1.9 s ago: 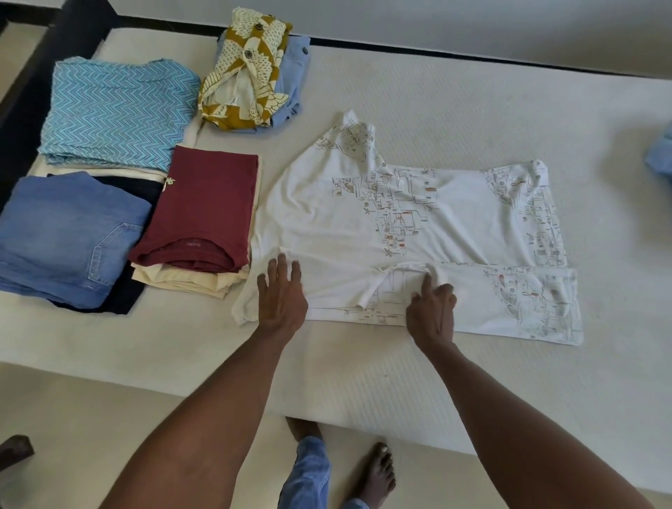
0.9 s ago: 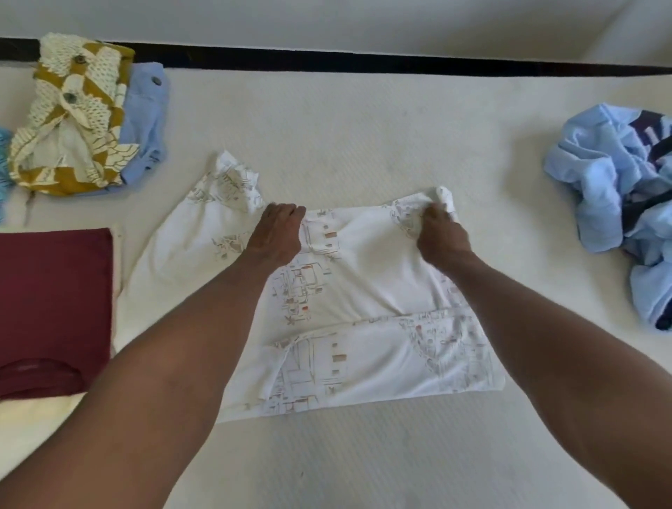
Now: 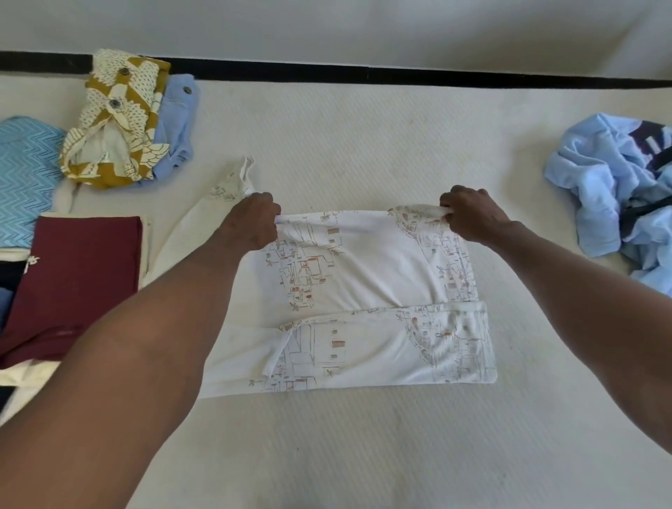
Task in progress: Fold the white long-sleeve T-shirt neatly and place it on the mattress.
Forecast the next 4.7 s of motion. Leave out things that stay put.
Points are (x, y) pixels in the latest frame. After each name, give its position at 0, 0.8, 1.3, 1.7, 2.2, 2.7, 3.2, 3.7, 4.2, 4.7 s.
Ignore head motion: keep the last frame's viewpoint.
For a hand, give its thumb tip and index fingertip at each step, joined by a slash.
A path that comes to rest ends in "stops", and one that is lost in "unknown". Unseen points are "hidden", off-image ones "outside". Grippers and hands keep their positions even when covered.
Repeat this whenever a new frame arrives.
white printed long-sleeve T-shirt: (331, 294) (322, 340) (327, 342) (326, 335) (304, 345) (307, 341) (307, 354) (321, 334) (311, 336) (299, 335)
left hand: (265, 223)/(265, 223) (284, 403)/(292, 385) (225, 376)/(229, 364) (201, 332)/(214, 346) (147, 338)/(180, 354) (189, 425)/(153, 434) (142, 391)/(140, 376) (178, 359)/(173, 342) (170, 363)/(180, 325) (275, 354)/(258, 320)
right hand: (451, 215)/(446, 212) (463, 373)/(451, 353) (412, 359)/(410, 343) (258, 330)/(282, 323) (182, 405)/(185, 386) (237, 401)/(249, 409) (233, 384)/(229, 372) (242, 398)/(236, 377) (240, 347)/(235, 330) (352, 358)/(364, 329)

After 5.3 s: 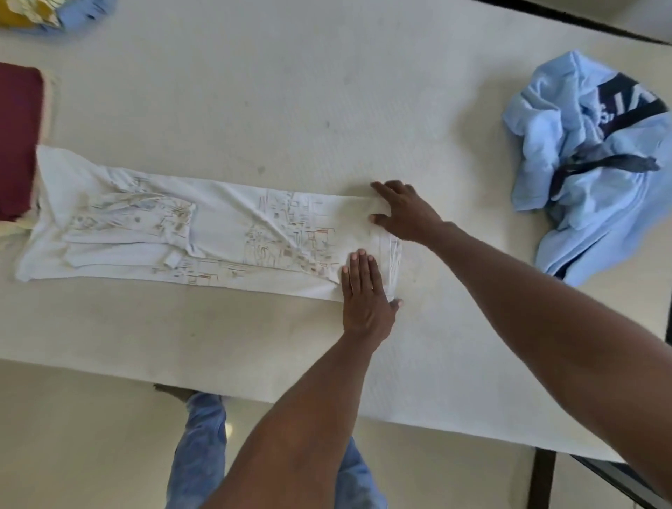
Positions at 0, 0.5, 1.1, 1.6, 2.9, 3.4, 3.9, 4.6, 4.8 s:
white printed long-sleeve T-shirt: (215, 233) (228, 235) (178, 233) (169, 235) (55, 278) outside outside stops
left hand: (401, 299)/(365, 257) (352, 278)/(360, 260) (30, 277)/(53, 254) (22, 256)/(30, 252) outside outside outside outside outside
right hand: (374, 217)/(376, 186) (381, 213)/(370, 201) outside/(38, 175) (38, 176)/(34, 170) outside outside outside outside outside

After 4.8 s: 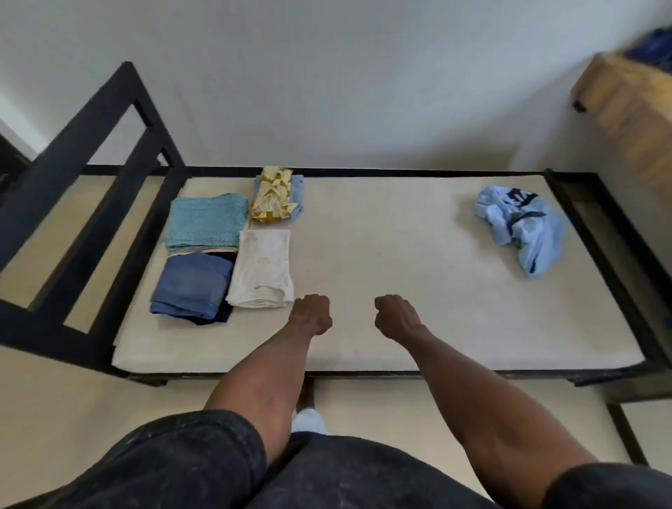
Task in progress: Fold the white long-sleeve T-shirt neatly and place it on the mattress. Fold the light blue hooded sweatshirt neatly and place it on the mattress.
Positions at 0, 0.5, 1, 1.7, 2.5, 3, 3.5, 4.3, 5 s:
light blue hooded sweatshirt: (522, 226) (522, 226) (522, 226) (522, 226) (549, 211) (533, 237) (476, 238) (521, 198) (480, 216)
left hand: (318, 315)/(321, 311) (423, 281)/(421, 279) (511, 236)/(508, 237) (531, 237)/(524, 236) (591, 204)/(556, 191) (640, 84)/(626, 100) outside/(603, 14) outside/(663, 52) (547, 144)/(544, 139)
right hand: (389, 314)/(386, 317) (516, 289)/(508, 291) (596, 258)/(593, 259) (559, 254)/(548, 248) (618, 132)/(627, 124) outside (654, 162)/(641, 166) outside outside

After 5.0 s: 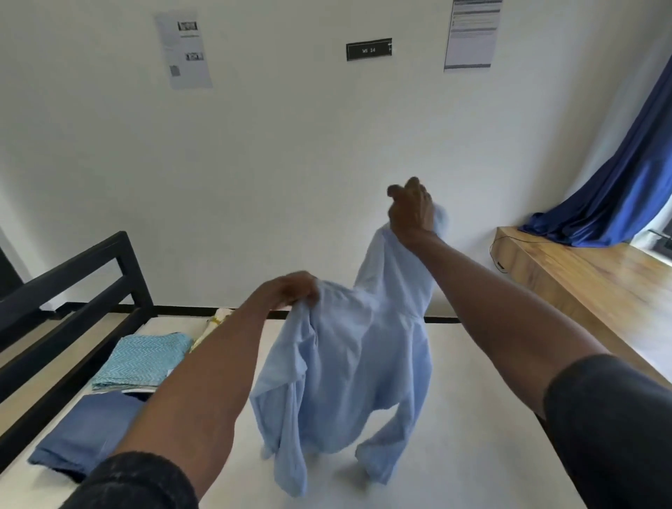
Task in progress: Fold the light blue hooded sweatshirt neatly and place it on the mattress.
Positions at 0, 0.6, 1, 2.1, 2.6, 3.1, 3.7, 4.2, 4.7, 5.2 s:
light blue hooded sweatshirt: (352, 362) (341, 404) (357, 357) (320, 390) (334, 373) (337, 344) (324, 366) (357, 368) (369, 391) (352, 371)
left hand: (313, 304)/(317, 300) (336, 299)/(345, 296) (325, 278)/(326, 284) (338, 282)/(349, 278) (300, 292)/(286, 297) (315, 232)/(319, 225) (308, 232)/(314, 222) (332, 314)/(329, 300) (344, 310)/(340, 301) (318, 285)/(328, 285)
right hand: (403, 207)/(390, 200) (346, 334)/(357, 354) (395, 291)/(398, 304) (366, 360)/(359, 322) (386, 281)/(384, 285) (373, 270)/(377, 260) (378, 334)/(381, 341) (340, 286)/(334, 286) (370, 286)/(377, 285) (384, 316)/(383, 306)

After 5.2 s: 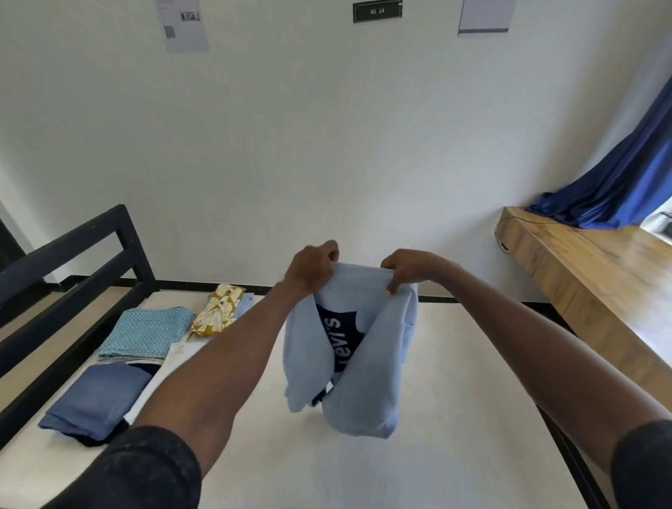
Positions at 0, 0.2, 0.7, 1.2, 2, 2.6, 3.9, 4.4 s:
light blue hooded sweatshirt: (352, 346) (337, 340) (350, 303) (368, 316) (356, 347) (350, 246) (345, 396) (328, 400)
left hand: (320, 261)/(331, 260) (355, 249)/(341, 250) (304, 222)/(296, 236) (278, 241)/(281, 239) (286, 315)/(285, 302) (273, 242)/(277, 234) (275, 459)/(265, 457) (273, 448)/(263, 461)
right hand: (387, 294)/(386, 283) (401, 317)/(408, 301) (427, 255)/(439, 264) (457, 239)/(479, 259) (442, 305)/(442, 308) (443, 259)/(438, 253) (346, 474)/(335, 453) (315, 480)/(309, 448)

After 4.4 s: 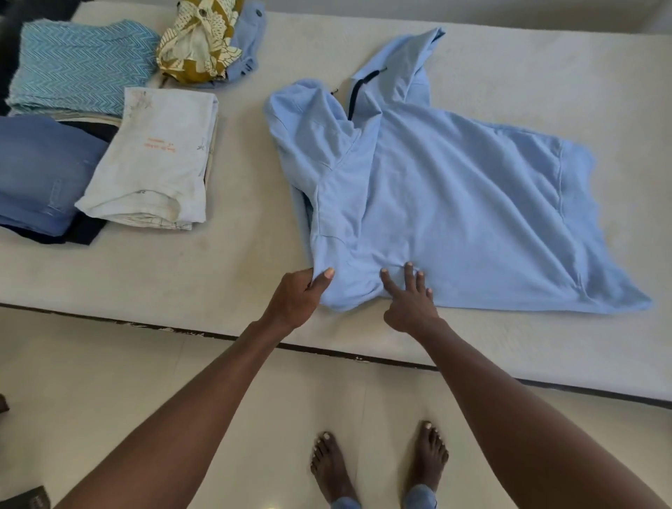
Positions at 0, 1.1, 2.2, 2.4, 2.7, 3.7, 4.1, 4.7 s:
light blue hooded sweatshirt: (441, 199) (440, 201) (436, 213) (438, 211) (438, 212) (410, 180) (410, 180) (413, 158)
left hand: (333, 272)/(318, 292) (347, 281)/(343, 279) (288, 359)/(292, 357) (315, 310)/(310, 295) (307, 259)/(305, 264) (275, 174)/(259, 154) (322, 147)/(312, 128) (362, 97)/(345, 89)
right hand: (397, 312)/(386, 267) (354, 429)/(349, 441) (401, 413)/(398, 409) (390, 337)/(391, 304) (408, 291)/(406, 284) (340, 171)/(334, 153) (416, 126)/(416, 110) (415, 24)/(417, 29)

